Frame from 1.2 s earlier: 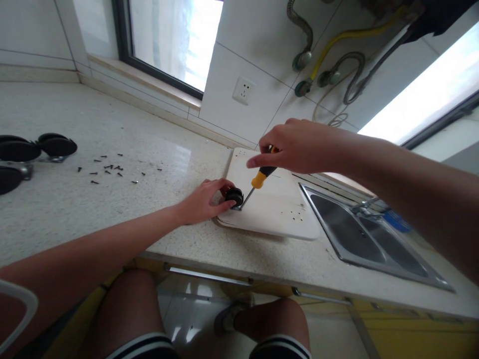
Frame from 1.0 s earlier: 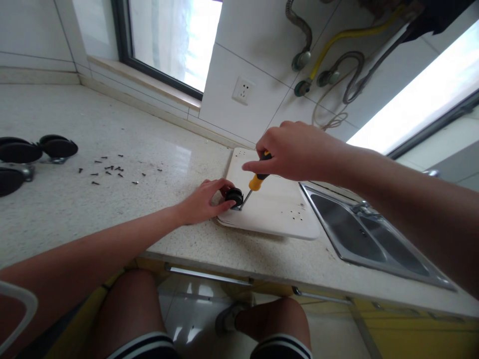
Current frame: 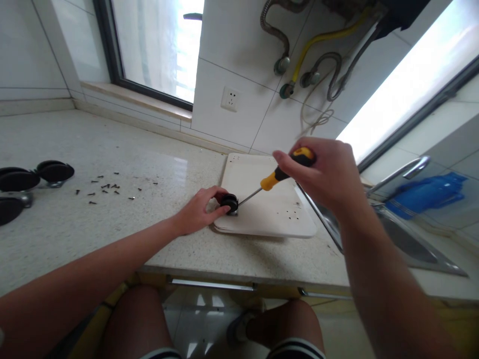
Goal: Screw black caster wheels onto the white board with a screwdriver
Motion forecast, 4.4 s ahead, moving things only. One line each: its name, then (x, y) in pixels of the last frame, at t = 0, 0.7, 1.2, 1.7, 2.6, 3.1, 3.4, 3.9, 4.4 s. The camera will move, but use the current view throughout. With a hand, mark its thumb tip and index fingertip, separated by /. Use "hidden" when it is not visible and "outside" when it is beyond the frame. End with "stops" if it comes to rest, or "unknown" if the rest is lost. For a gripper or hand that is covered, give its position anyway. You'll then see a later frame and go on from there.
yellow and black screwdriver: (272, 179) (280, 261) (274, 261) (273, 262) (290, 262) (293, 265) (291, 264) (320, 225) (276, 150)
black caster wheel: (229, 203) (236, 204) (236, 202) (249, 203) (249, 203) (249, 203) (249, 203) (249, 203) (238, 200)
small dark screw: (155, 182) (155, 182) (155, 182) hidden hidden (254, 225) (253, 220) (256, 183) (266, 188)
left hand: (230, 208)/(229, 196) (228, 207)/(228, 196) (230, 208)/(231, 197) (159, 184)/(153, 180) (239, 211)/(238, 205) (248, 230)/(248, 226) (248, 220)/(248, 221) (240, 215)/(242, 185) (232, 213)/(231, 195)
right hand: (271, 156)/(289, 170) (309, 255)/(296, 259) (300, 251)/(291, 259) (300, 251)/(290, 260) (325, 278)/(311, 266) (328, 285)/(317, 272) (312, 290)/(320, 279) (349, 249)/(360, 241) (275, 126)/(287, 115)

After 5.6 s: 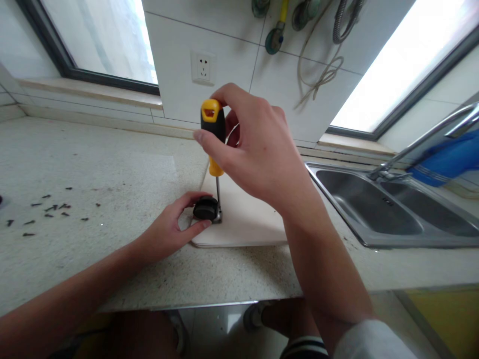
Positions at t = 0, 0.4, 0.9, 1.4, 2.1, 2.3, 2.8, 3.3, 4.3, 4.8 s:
yellow and black screwdriver: (216, 160) (217, 161) (218, 164) (220, 170) (223, 176) (219, 175) (221, 176) (222, 174) (220, 171) (223, 181)
right hand: (200, 131)/(210, 122) (202, 131)/(211, 124) (205, 129)/(201, 119) (206, 132)/(203, 140) (189, 137)/(196, 132) (198, 137)/(181, 128) (202, 138)/(198, 132) (201, 147)/(193, 136) (206, 143)/(192, 129) (197, 134)/(205, 145)

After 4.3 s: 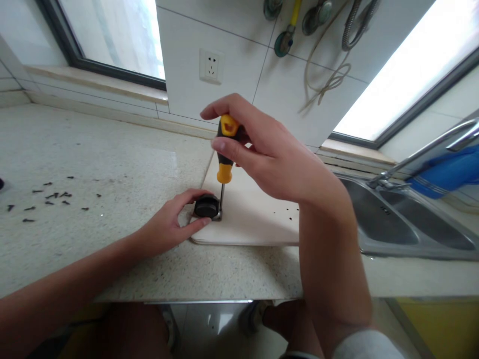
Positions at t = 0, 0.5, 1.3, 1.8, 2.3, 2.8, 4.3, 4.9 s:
yellow and black screwdriver: (225, 169) (226, 179) (218, 171) (216, 171) (217, 143) (242, 114) (238, 105) (229, 87)
left hand: (209, 218)/(210, 196) (209, 218)/(209, 197) (209, 218)/(209, 197) (209, 219)/(210, 197) (211, 221)/(212, 197) (99, 194)/(99, 189) (162, 198)/(162, 200) (166, 153)/(162, 149)
right hand: (213, 140)/(200, 126) (205, 131)/(210, 143) (198, 149)/(199, 134) (208, 149)/(194, 130) (217, 113)/(215, 85) (261, 61)/(269, 22) (253, 53)/(277, 30) unknown

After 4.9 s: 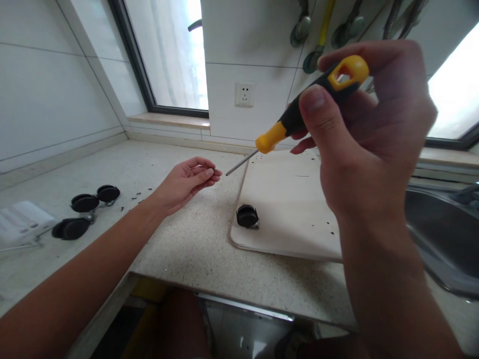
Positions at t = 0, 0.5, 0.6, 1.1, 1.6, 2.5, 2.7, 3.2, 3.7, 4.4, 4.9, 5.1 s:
yellow and black screwdriver: (275, 135) (270, 132) (271, 130) (263, 136) (285, 125) (256, 148) (250, 154) (245, 165) (225, 167) (232, 169) (227, 173) (229, 173)
small dark screw: hidden (218, 172) (216, 170) (208, 161) (218, 160) (219, 173) (213, 175) (209, 188) (190, 186) (205, 189) (186, 191) (190, 195)
left hand: (218, 172)/(213, 168) (221, 174)/(216, 169) (219, 173)/(215, 167) (212, 162)/(209, 157) (249, 204)/(245, 192) (255, 239)/(267, 218) (260, 248)/(267, 223) (258, 246)/(268, 224) (258, 246)/(263, 216) (253, 244)/(266, 224) (256, 250)/(268, 223) (257, 251)/(268, 224)
right hand: (297, 100)/(319, 86) (299, 97)/(317, 82) (302, 93)/(317, 78) (281, 109)/(333, 111) (325, 86)/(363, 89) (264, 128)/(272, 112) (253, 135)/(261, 110) (241, 139)/(249, 123) (217, 145)/(218, 123) (223, 145)/(224, 126) (219, 151)/(224, 136) (220, 150)/(227, 133)

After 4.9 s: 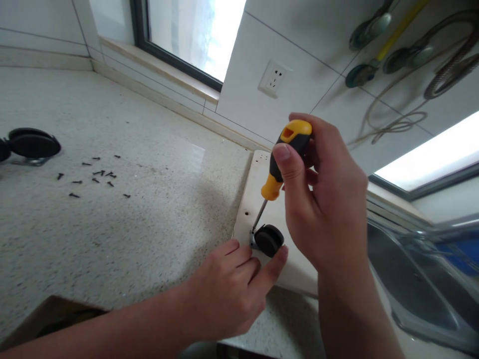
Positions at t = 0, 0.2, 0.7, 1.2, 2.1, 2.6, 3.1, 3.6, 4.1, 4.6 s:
yellow and black screwdriver: (273, 183) (273, 183) (269, 188) (282, 203) (283, 195) (282, 195) (280, 199) (271, 199) (281, 198) (287, 200)
black caster wheel: (269, 239) (267, 240) (267, 240) (267, 246) (268, 251) stops
small dark screw: (253, 231) (250, 231) (249, 233) (249, 245) (253, 241) (252, 243) (252, 244) (252, 248) (252, 244) (252, 243)
right hand: (281, 147)/(283, 123) (284, 146)/(287, 121) (268, 151)/(281, 124) (309, 149)/(302, 147) (276, 195)/(295, 170) (267, 179)/(297, 166) (261, 172)/(300, 163) (263, 189)/(287, 170) (279, 195)/(287, 168) (273, 162)/(315, 166)

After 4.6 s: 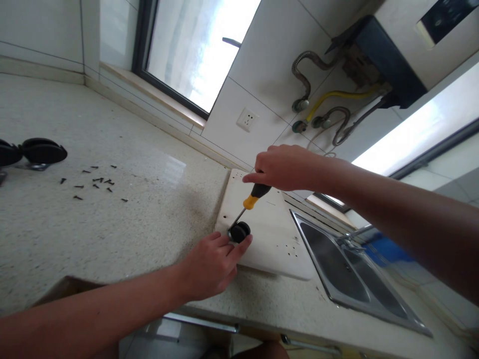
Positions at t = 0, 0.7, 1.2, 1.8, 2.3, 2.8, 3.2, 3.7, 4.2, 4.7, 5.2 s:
yellow and black screwdriver: (251, 200) (249, 200) (247, 201) (246, 201) (249, 199) (250, 201) (249, 200) (249, 198) (263, 182) (278, 238) (291, 286)
left hand: (230, 260)/(251, 237) (229, 260)/(252, 237) (230, 258)/(253, 237) (231, 259)/(254, 236) (231, 258)/(253, 238) (230, 257)/(252, 237) (231, 257)/(253, 237) (231, 259)/(253, 237) (231, 259)/(251, 237) (244, 246)/(243, 238) (123, 204)/(128, 196)
right hand: (243, 177)/(267, 181) (243, 187)/(263, 183) (245, 195)/(249, 185) (242, 185)/(263, 183) (254, 199)/(253, 184) (243, 184)/(271, 186) (239, 184)/(263, 183) (245, 198)/(253, 185) (274, 175)/(286, 191) unknown

